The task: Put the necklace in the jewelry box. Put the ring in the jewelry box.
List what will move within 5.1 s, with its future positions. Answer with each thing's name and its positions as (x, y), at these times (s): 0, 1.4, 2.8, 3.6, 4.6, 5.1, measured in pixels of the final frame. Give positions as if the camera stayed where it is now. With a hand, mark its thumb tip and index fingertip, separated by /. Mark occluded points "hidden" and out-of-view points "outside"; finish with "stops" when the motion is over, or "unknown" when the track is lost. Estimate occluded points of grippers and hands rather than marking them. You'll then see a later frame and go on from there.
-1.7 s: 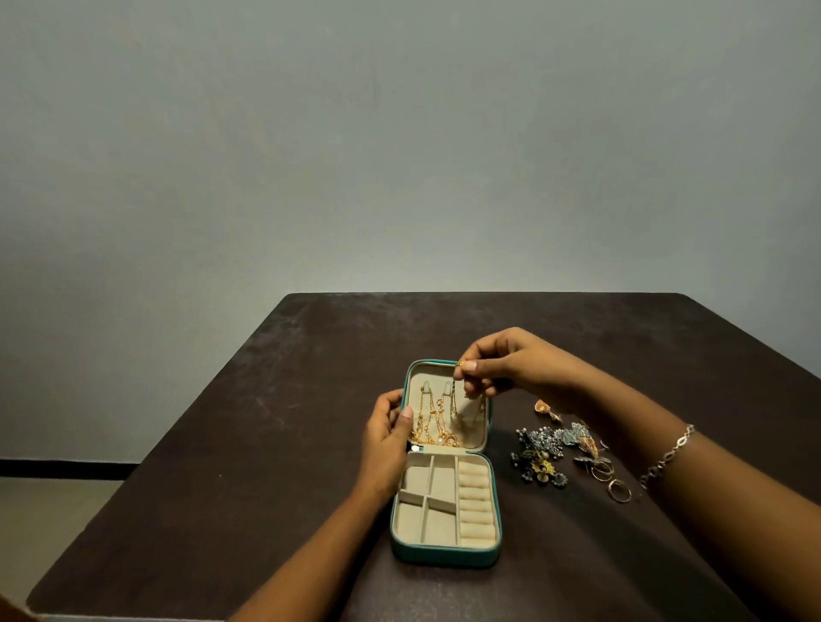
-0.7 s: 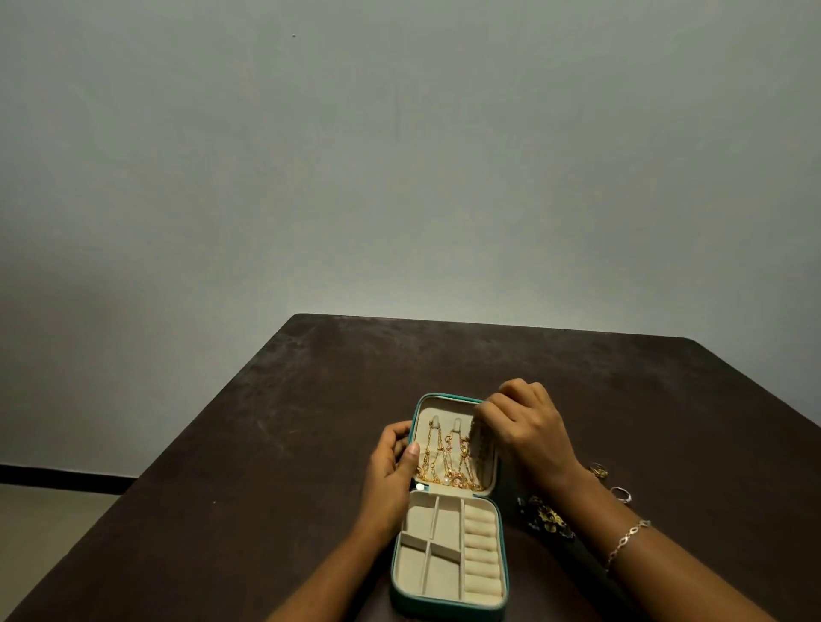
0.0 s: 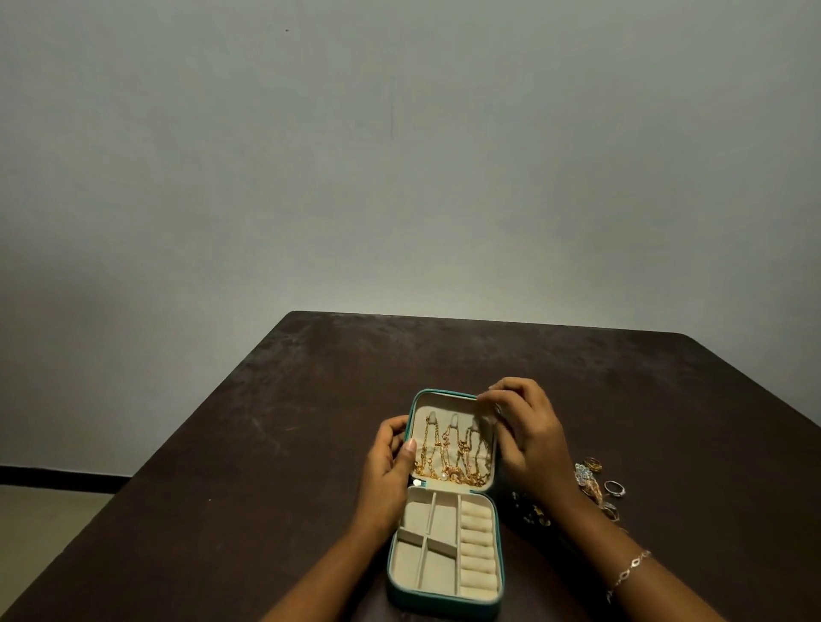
teal jewelry box: (448, 503) (448, 488) (454, 485) stops
gold ring: (628, 542) (628, 542) (626, 528) (597, 545) (499, 485) (477, 498)
left hand: (413, 439)/(421, 420) (407, 447)/(412, 423) (492, 437)/(487, 413) (571, 541)/(589, 552) (514, 585)/(497, 574) (507, 593)/(497, 575)
right hand: (490, 413)/(480, 398) (578, 445)/(557, 428) (618, 537)/(625, 529) (610, 549)/(586, 519) (496, 487)/(494, 475) (475, 498)/(473, 486)

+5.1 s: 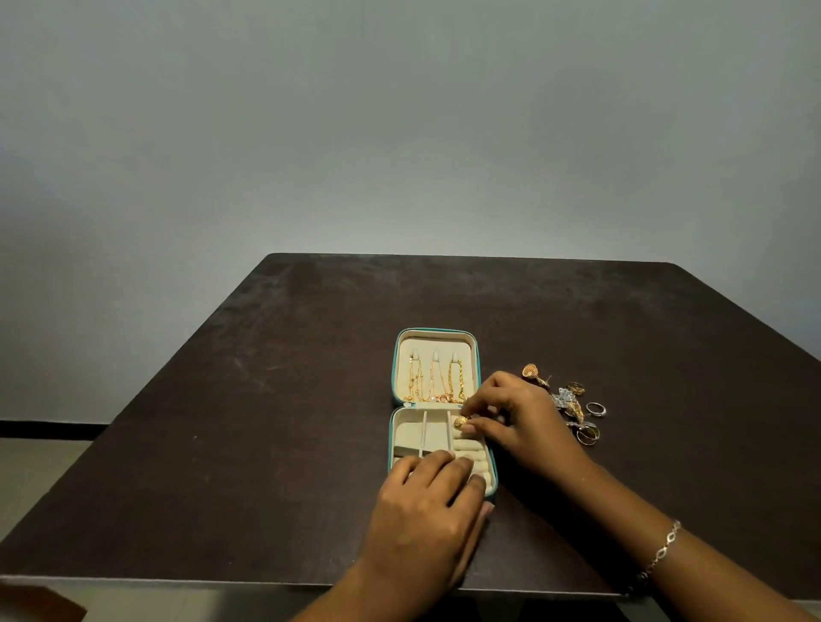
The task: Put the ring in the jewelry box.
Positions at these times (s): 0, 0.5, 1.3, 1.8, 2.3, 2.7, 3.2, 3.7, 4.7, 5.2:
gold ring: (577, 389) (577, 389) (577, 389) (574, 387) (516, 409) (467, 466) (466, 469) (466, 422) (463, 434) (464, 435)
left hand: (489, 504)/(480, 490) (489, 506)/(479, 489) (489, 497)/(479, 485) (490, 497)/(482, 487) (479, 471)/(476, 431) (458, 467)/(458, 469) (460, 467)/(460, 464) (469, 472)/(468, 463) stops
right hand: (459, 423)/(458, 412) (456, 419)/(454, 408) (599, 390)/(581, 379) (580, 389)/(571, 377) (522, 412)/(518, 413) (472, 464)/(464, 465) (471, 474)/(464, 464) (468, 420)/(464, 413) (495, 427)/(464, 430) (619, 413)/(577, 398)

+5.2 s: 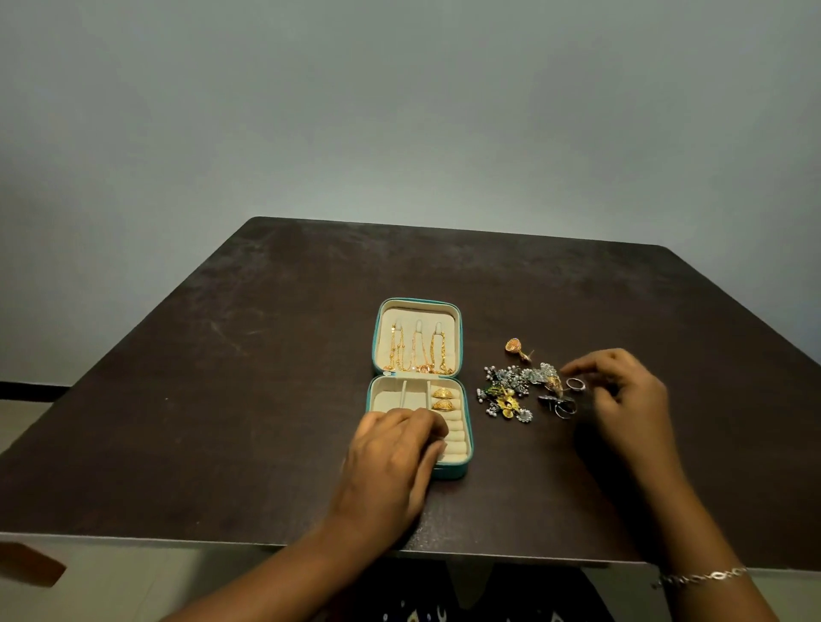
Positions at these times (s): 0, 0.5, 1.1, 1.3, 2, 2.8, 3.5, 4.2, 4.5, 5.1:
gold ring: (564, 410) (564, 410) (589, 426) (588, 423) (474, 435) (449, 434) (443, 412) stops
left hand: (443, 438)/(445, 434) (442, 440)/(443, 435) (441, 440)/(443, 436) (442, 442)/(444, 436) (452, 438)/(444, 436) (437, 428)/(431, 439) (429, 430)/(435, 423) (425, 421)/(435, 416) stops
right hand: (599, 389)/(558, 372) (617, 404)/(578, 387) (592, 427)/(581, 419) (585, 428)/(583, 427) (474, 435)/(456, 419) (446, 446)/(446, 432) (459, 416)/(450, 406) (474, 407)/(456, 398) (480, 427)/(452, 414) (586, 413)/(576, 404)

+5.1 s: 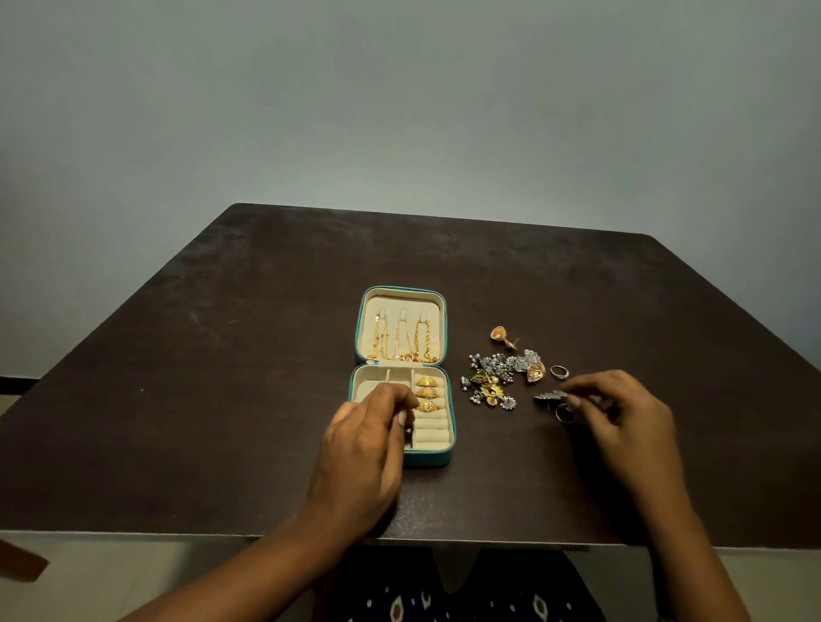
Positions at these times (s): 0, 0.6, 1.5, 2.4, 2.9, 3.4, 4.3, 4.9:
gold ring: (566, 413) (566, 413) (435, 424) (424, 412) stops
silver ring: (559, 372) (559, 372) (559, 372) (559, 372) (559, 372) (559, 372) (561, 372) (423, 417)
left hand: (404, 412)/(417, 408) (409, 415)/(418, 407) (425, 423)/(426, 421) (400, 416)/(417, 383) (397, 420)/(419, 384) (401, 423)/(422, 383) (402, 421)/(423, 383) (417, 414)/(415, 420)
right hand: (568, 400)/(558, 391) (557, 421)/(568, 414) (441, 426)/(437, 418) (425, 416)/(428, 406) (468, 420)/(433, 409) (475, 423)/(430, 411) (564, 371)/(561, 370) (432, 418)/(423, 415)

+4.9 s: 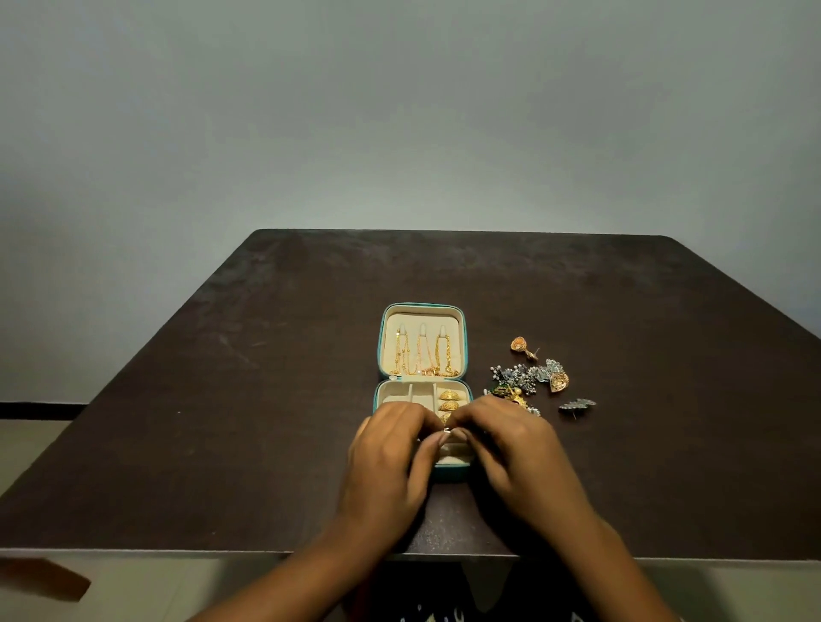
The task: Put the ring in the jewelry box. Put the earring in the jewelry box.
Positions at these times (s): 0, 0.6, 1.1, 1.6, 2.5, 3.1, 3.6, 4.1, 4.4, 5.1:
ornate silver earring: (577, 405) (577, 405) (577, 405) (577, 405) (577, 405) (571, 406) (550, 431) (543, 430) (548, 435) (540, 450)
left hand: (442, 428)/(440, 434) (421, 426)/(442, 407) (417, 430)/(441, 410) (418, 441)/(438, 436) (420, 439)/(447, 421) (563, 475)/(586, 456) (550, 467)/(552, 399) (543, 465)/(550, 406) (540, 460)/(549, 406) (530, 445)/(529, 446)
right hand: (457, 432)/(447, 429) (476, 429)/(465, 423) (467, 447)/(451, 433) (494, 439)/(458, 434) (589, 397)/(576, 383) (572, 412)/(577, 413) (551, 443)/(538, 401) (549, 440)/(539, 424) (550, 443)/(543, 424) (541, 466)/(546, 454)

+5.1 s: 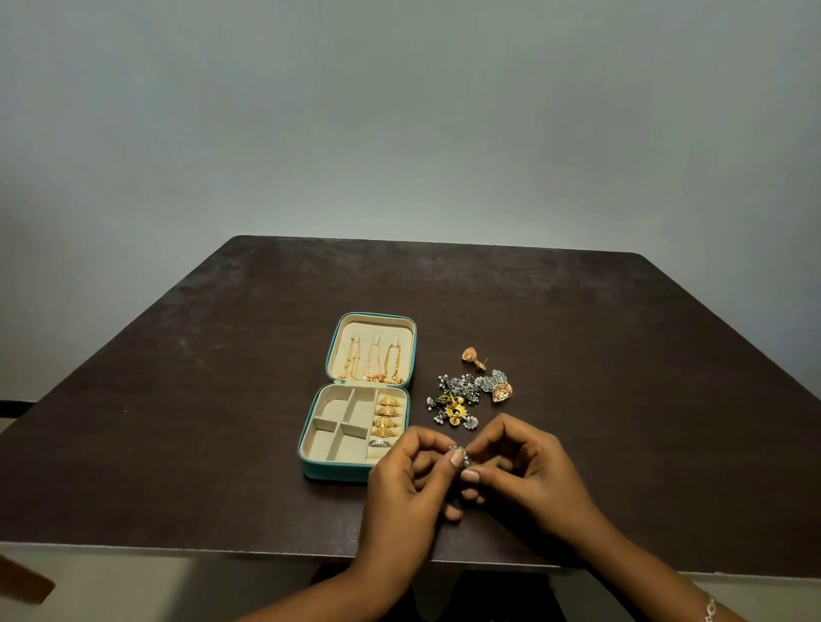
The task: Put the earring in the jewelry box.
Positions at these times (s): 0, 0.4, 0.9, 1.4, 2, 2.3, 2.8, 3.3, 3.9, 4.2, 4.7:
ornate silver earring: (462, 457) (456, 459) (456, 460) (444, 456) (447, 474) (439, 475) (439, 473) (439, 471) (416, 424) (335, 364) (292, 365)
ornate silver earring: (490, 382) (490, 382) (482, 383) (508, 413) (491, 459) (485, 458) (481, 460) (483, 456) (481, 449) (478, 456) (392, 408)
left hand: (456, 451)/(455, 453) (450, 451)/(452, 449) (457, 455)/(463, 451) (462, 455)/(469, 439) (477, 465)/(480, 478) (469, 463)/(470, 477) (470, 462)/(470, 478) (468, 461)/(474, 468) (422, 429)/(437, 413) (338, 364)/(348, 343) (292, 368)/(301, 351)
right hand: (463, 472)/(469, 461) (511, 397)/(506, 396) (481, 381)/(483, 382) (508, 412)/(513, 413) (493, 444)/(494, 454) (491, 431)/(469, 431) (480, 470)/(465, 442) (498, 462)/(476, 441) (501, 443)/(474, 439) (479, 448)/(473, 444) (400, 403)/(390, 396)

